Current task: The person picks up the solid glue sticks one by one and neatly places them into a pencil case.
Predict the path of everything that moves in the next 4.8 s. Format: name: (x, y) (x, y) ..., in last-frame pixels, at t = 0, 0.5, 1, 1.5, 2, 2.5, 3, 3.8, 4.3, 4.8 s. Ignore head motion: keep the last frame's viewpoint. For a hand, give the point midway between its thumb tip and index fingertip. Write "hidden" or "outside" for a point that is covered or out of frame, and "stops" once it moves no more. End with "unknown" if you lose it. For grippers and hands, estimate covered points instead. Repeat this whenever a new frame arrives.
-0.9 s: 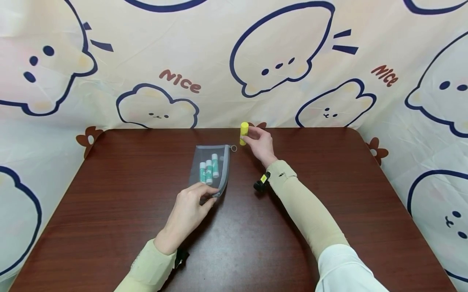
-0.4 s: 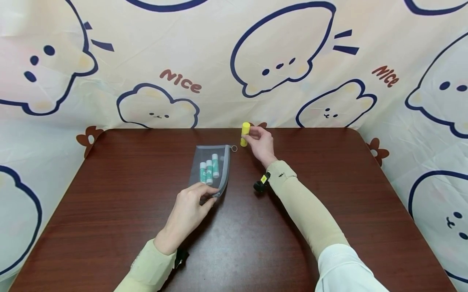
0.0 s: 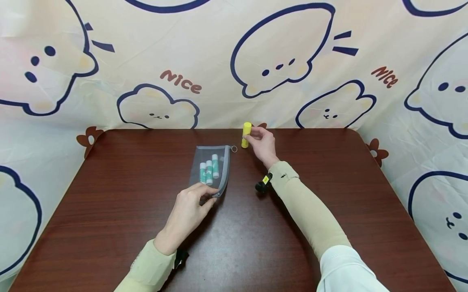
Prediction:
yellow glue stick: (246, 135) (250, 135) (250, 135) (251, 135) (250, 136) (249, 139) (248, 141) (243, 152) (238, 160) hidden
right hand: (242, 132) (245, 132) (246, 132) (247, 132) (246, 133) (245, 136) (244, 138) (239, 149) (234, 156) unknown

